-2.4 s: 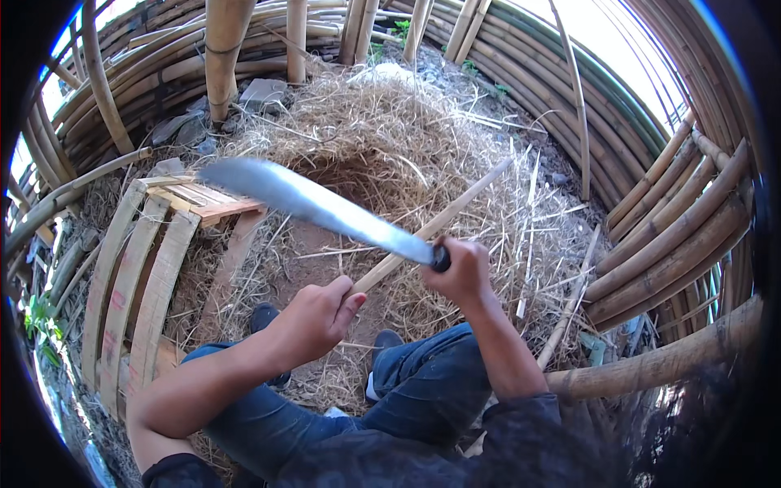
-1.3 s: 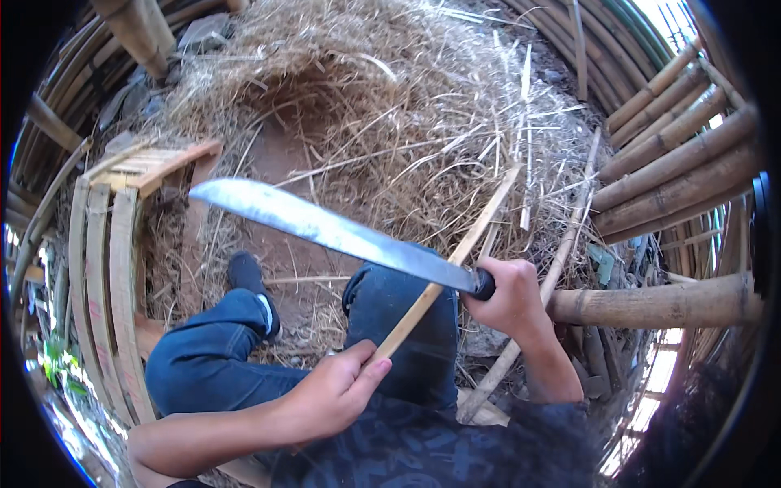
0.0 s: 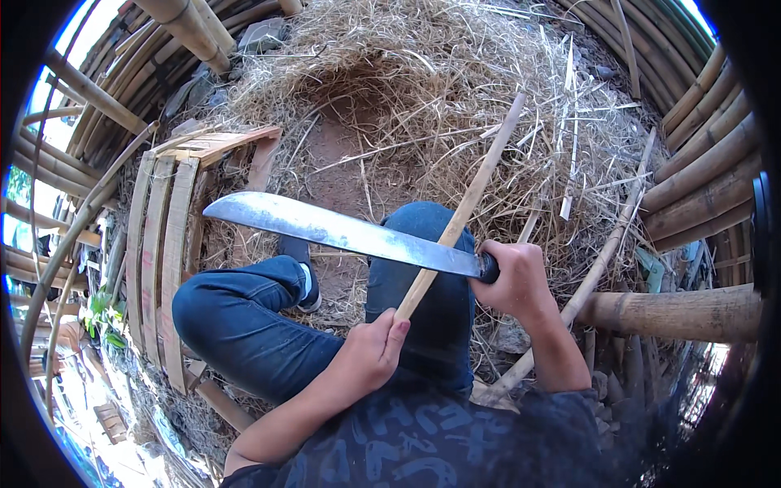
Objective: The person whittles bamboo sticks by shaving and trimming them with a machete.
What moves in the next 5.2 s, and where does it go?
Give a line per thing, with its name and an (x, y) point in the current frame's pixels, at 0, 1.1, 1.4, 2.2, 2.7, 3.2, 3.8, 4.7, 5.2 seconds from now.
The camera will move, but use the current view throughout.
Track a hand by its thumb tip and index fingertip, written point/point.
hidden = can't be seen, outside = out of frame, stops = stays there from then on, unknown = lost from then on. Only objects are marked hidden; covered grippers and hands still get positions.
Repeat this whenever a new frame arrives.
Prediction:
machete with black handle: (360, 237) (501, 82) (573, 135) (397, 188) (386, 201) (410, 198) (579, 145) (403, 178) (418, 175)
left hand: (403, 320)/(397, 334) (405, 325)/(392, 331) (408, 321)/(396, 329) (401, 312)/(382, 317) (400, 314)/(383, 317) unknown
right hand: (474, 271)/(483, 259) (540, 181)/(548, 184) (556, 205)/(560, 221) (487, 250)/(504, 246) (489, 241)/(502, 229) (506, 235)/(518, 226) (599, 222)/(604, 231) (500, 228)/(515, 222) (510, 217)/(523, 212)

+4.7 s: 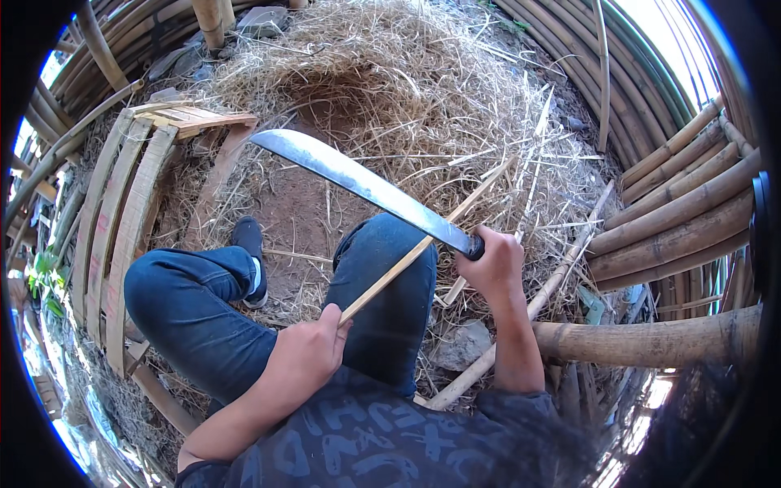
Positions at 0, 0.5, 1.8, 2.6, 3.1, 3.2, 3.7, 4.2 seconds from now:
machete with black handle: (376, 189) (389, 189) (356, 204) (362, 196) (389, 187) (393, 186) (443, 169) (561, 225)
flat bamboo stick: (417, 250) (414, 253) (407, 251) (414, 250) (414, 257) (413, 259) (416, 255) (433, 269)
left hand: (349, 325)/(331, 328) (351, 327)/(332, 330) (336, 334)/(327, 342) (339, 337)/(328, 342) (343, 335)/(332, 340) stops
right hand: (458, 249)/(472, 245) (468, 241)/(481, 238) (424, 253)/(463, 248) (437, 248)/(473, 250) (451, 239)/(490, 239) (456, 239)/(492, 240) (483, 220)/(505, 218) (550, 255)/(524, 268)

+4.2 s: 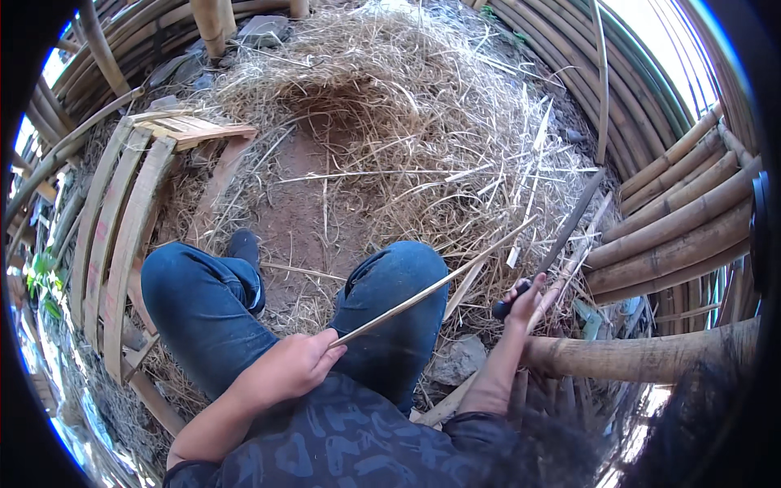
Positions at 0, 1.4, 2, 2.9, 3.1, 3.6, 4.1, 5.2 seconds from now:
machete with black handle: (559, 244) (432, 173) (395, 172) (458, 155) (416, 194) (464, 167) (419, 189) (396, 220)
flat bamboo stick: (430, 289) (423, 276) (396, 267) (413, 277) (420, 281) (423, 281) (426, 286) (425, 290)
left hand: (343, 350)/(329, 351) (342, 343)/(330, 346) (316, 339)/(303, 341) (336, 346)/(321, 348) (338, 346)/(323, 348) (340, 350)/(324, 353) (344, 357)/(332, 354) (342, 357)/(332, 355)
right hand: (548, 274)/(522, 286) (463, 251)/(479, 263) (443, 237)/(473, 247) (485, 232)/(502, 250) (472, 260)/(499, 264) (493, 243)/(510, 262) (455, 280)/(457, 292) (461, 283)/(490, 290)

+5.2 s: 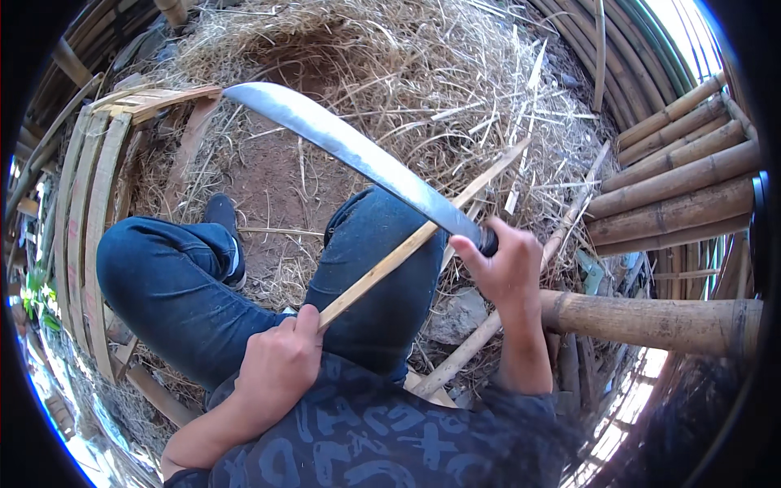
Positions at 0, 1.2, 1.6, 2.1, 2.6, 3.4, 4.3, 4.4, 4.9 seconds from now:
machete with black handle: (372, 162) (509, 91) (396, 118) (395, 103) (390, 126) (348, 161) (578, 166) (545, 149) outside
flat bamboo stick: (412, 244) (408, 234) (396, 230) (396, 219) (396, 218) (396, 223) (405, 235) (410, 229) (263, 122)
left hand: (321, 331)/(308, 330) (302, 331)/(291, 336) (304, 324)/(294, 327) (311, 316)/(301, 315) (301, 313)/(290, 317) (309, 313)/(294, 312) (315, 321)/(300, 317) (316, 318)/(302, 314) (221, 202)/(215, 224)
right hand: (456, 234)/(491, 241) (512, 186)/(528, 212) (442, 230)/(456, 241) (434, 221)/(445, 237) (436, 230)/(458, 240) (423, 243)/(457, 236) (555, 213)/(532, 235) (536, 207)/(509, 227) (453, 108)/(464, 132)

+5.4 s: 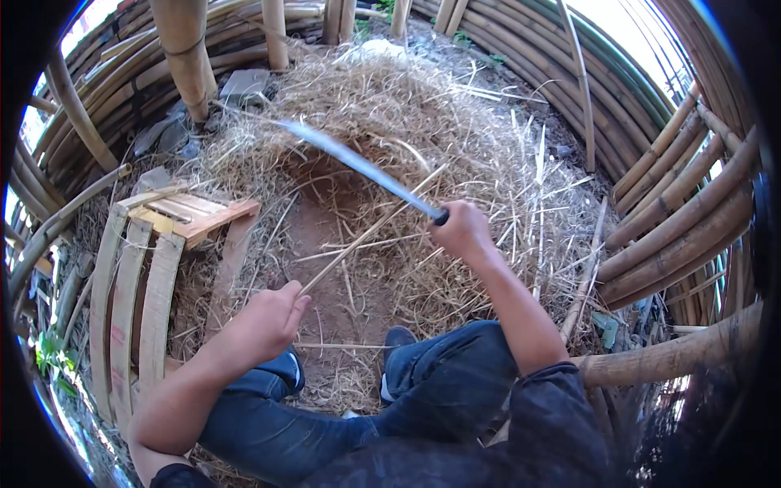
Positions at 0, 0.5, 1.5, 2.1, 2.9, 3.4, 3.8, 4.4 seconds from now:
machete with black handle: (372, 172) (358, 190) (420, 215) (481, 158) (294, 240) (317, 223) (326, 227) (326, 222)
flat bamboo stick: (360, 239) (347, 253) (311, 229) (336, 230) (366, 258) (364, 254) (364, 258) (342, 256)
left hand: (305, 298)/(295, 305) (301, 315)/(291, 317) (284, 274)/(294, 302) (315, 276)/(310, 304) (340, 297)/(333, 294) (337, 294)/(326, 298) (334, 296)/(324, 302) (323, 297)/(319, 303)
right hand: (436, 223)/(441, 219) (426, 246)/(434, 242) (425, 251)/(436, 261) (442, 215)/(445, 228) (399, 263)/(412, 256) (420, 248)/(428, 241) (426, 247)/(434, 238) (420, 252)/(426, 244)

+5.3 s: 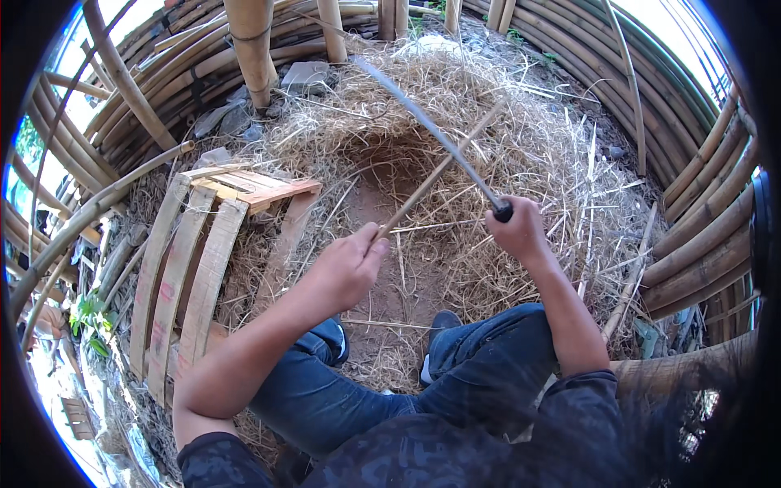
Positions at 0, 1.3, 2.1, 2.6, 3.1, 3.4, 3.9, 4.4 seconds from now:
machete with black handle: (439, 135) (402, 162) (505, 156) (598, 194) (489, 84) (554, 86) (553, 128) (528, 156)
flat bamboo stick: (409, 205) (425, 214) (371, 166) (372, 161) (446, 141) (483, 98) (501, 116) (490, 133)
left hand: (383, 244)/(374, 250) (385, 250)/(382, 245) (350, 210)/(342, 218) (346, 205)/(345, 219) (418, 218)/(409, 180) (511, 347)/(547, 318) (511, 373)/(530, 365) (505, 357)/(505, 335)
right hand: (490, 215)/(496, 214) (486, 206)/(494, 206) (506, 211)/(511, 223) (562, 251)/(564, 265) (419, 156)/(423, 161) (495, 84)/(494, 86) (517, 102)/(516, 102) (505, 126)/(502, 125)

